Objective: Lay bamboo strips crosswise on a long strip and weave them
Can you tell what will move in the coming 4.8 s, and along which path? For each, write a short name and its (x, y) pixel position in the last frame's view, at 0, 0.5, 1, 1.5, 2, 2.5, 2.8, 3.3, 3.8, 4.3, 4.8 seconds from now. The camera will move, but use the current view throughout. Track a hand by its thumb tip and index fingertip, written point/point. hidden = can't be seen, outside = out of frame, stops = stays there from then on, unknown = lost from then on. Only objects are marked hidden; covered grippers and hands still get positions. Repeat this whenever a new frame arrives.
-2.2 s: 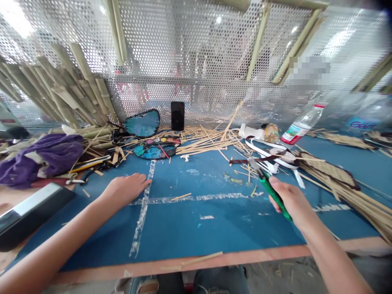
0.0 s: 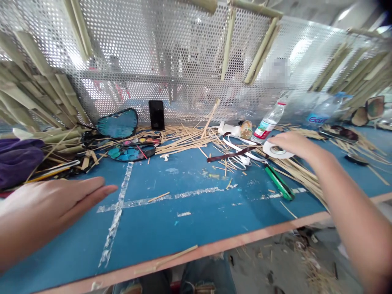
roll of double-sided tape: (277, 149) (187, 146) (170, 147) (171, 154) (188, 160) outside outside outside outside outside outside
long strip of double-sided tape: hidden hidden hidden hidden (134, 134) (103, 217) (91, 238) (105, 223) (107, 218) (108, 222) (104, 226)
right hand: (267, 140)/(273, 148) (198, 141)/(194, 144) (167, 161)/(171, 152) (171, 157)/(171, 149) (187, 152)/(189, 154) outside/(118, 253) outside outside outside outside outside

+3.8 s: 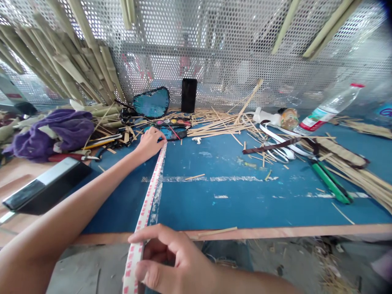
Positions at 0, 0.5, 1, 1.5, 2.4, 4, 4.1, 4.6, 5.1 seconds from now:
roll of double-sided tape: (134, 274) (139, 277) (133, 281) (148, 283) (145, 292) (136, 276) (150, 280) (282, 285) (307, 240)
long strip of double-sided tape: (153, 186) (155, 188) (155, 190) (155, 193) (156, 197) (158, 183) stops
left hand: (165, 141)/(165, 141) (165, 151)/(165, 148) (164, 175)/(168, 163) (157, 188)/(167, 175) (160, 198)/(167, 179) (130, 252)/(140, 236) (129, 253)/(143, 239) (225, 281)/(253, 250) (258, 237)/(283, 214)
right hand: (126, 287)/(126, 242) (134, 279)/(132, 244) (134, 267)/(132, 243) (141, 260)/(141, 250) (141, 268)/(153, 260) outside/(127, 286) outside/(140, 284) (303, 282)/(286, 277) (334, 225)/(311, 223)

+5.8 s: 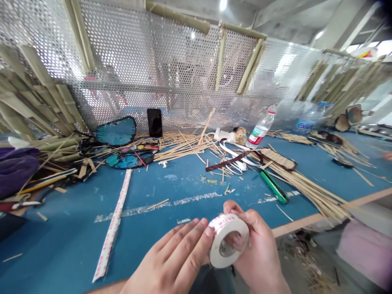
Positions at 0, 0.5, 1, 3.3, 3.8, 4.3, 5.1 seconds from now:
roll of double-sided tape: (228, 241) (221, 242) (190, 216) (195, 226) (198, 227) (195, 230) (214, 150)
curled white backing paper: (236, 160) (236, 160) (235, 158) hidden hidden (314, 146) (228, 203)
left hand: (195, 265)/(211, 233) (191, 258)/(203, 244) (180, 216)/(176, 210) (182, 221)/(180, 205) (186, 222)/(186, 206) (185, 222)/(191, 211) (118, 179)/(124, 177)
right hand: (236, 212)/(230, 216) (231, 208)/(224, 213) (233, 168)/(230, 172) unknown

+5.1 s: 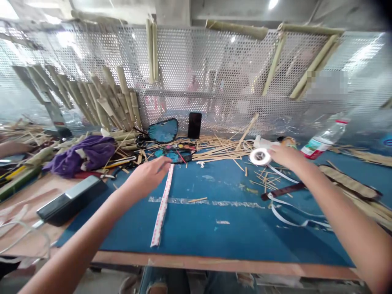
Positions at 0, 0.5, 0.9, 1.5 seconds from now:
roll of double-sided tape: (260, 156) (281, 162) stops
left hand: (172, 168)/(173, 168) (172, 169)/(171, 167) (173, 184)/(178, 172) (173, 175)/(174, 167)
right hand: (258, 148)/(259, 150) (186, 173)/(183, 174) (156, 253)/(151, 236) (151, 249)/(152, 242)

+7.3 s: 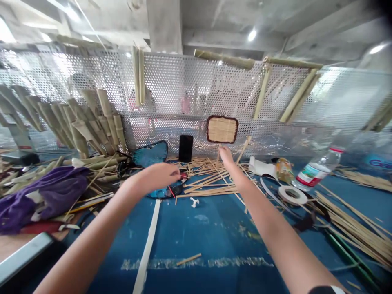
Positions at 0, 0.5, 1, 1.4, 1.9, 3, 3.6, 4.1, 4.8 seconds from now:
thin bamboo strip: hidden (222, 199) (216, 209) (217, 209) (218, 211) (194, 208) (193, 210) (198, 211) (198, 211)
thin bamboo strip: hidden hidden hidden hidden hidden hidden hidden (211, 187) (211, 172)
left hand: (181, 178)/(179, 182) (200, 199)/(196, 198) (167, 168)/(170, 172) (171, 205)/(163, 204) (164, 194)/(158, 197) unknown
right hand: (214, 146)/(216, 144) (217, 198)/(212, 198) (214, 202)/(213, 202) (214, 201)/(213, 204) (212, 204)/(212, 206) (190, 201)/(189, 204) (191, 204)/(189, 208) (205, 189)/(203, 190) (207, 176)/(204, 176)

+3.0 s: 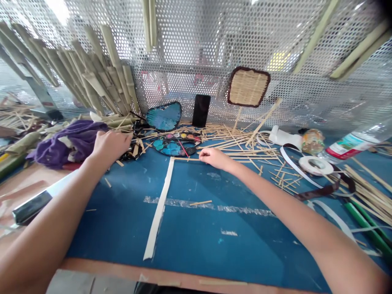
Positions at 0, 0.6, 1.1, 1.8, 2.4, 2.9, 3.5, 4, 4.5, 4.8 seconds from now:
thin bamboo strip: hidden hidden (223, 148) (228, 129) (214, 173) (214, 172) (214, 171) (214, 169) stops
right hand: (202, 159)/(200, 162) (202, 162)/(200, 165) (217, 150)/(215, 151) (224, 133)/(219, 133) (196, 170)/(193, 171) (196, 169)/(193, 169) (195, 169)/(193, 169) (198, 166)/(197, 168) (216, 170)/(214, 172) (217, 167)/(215, 170)

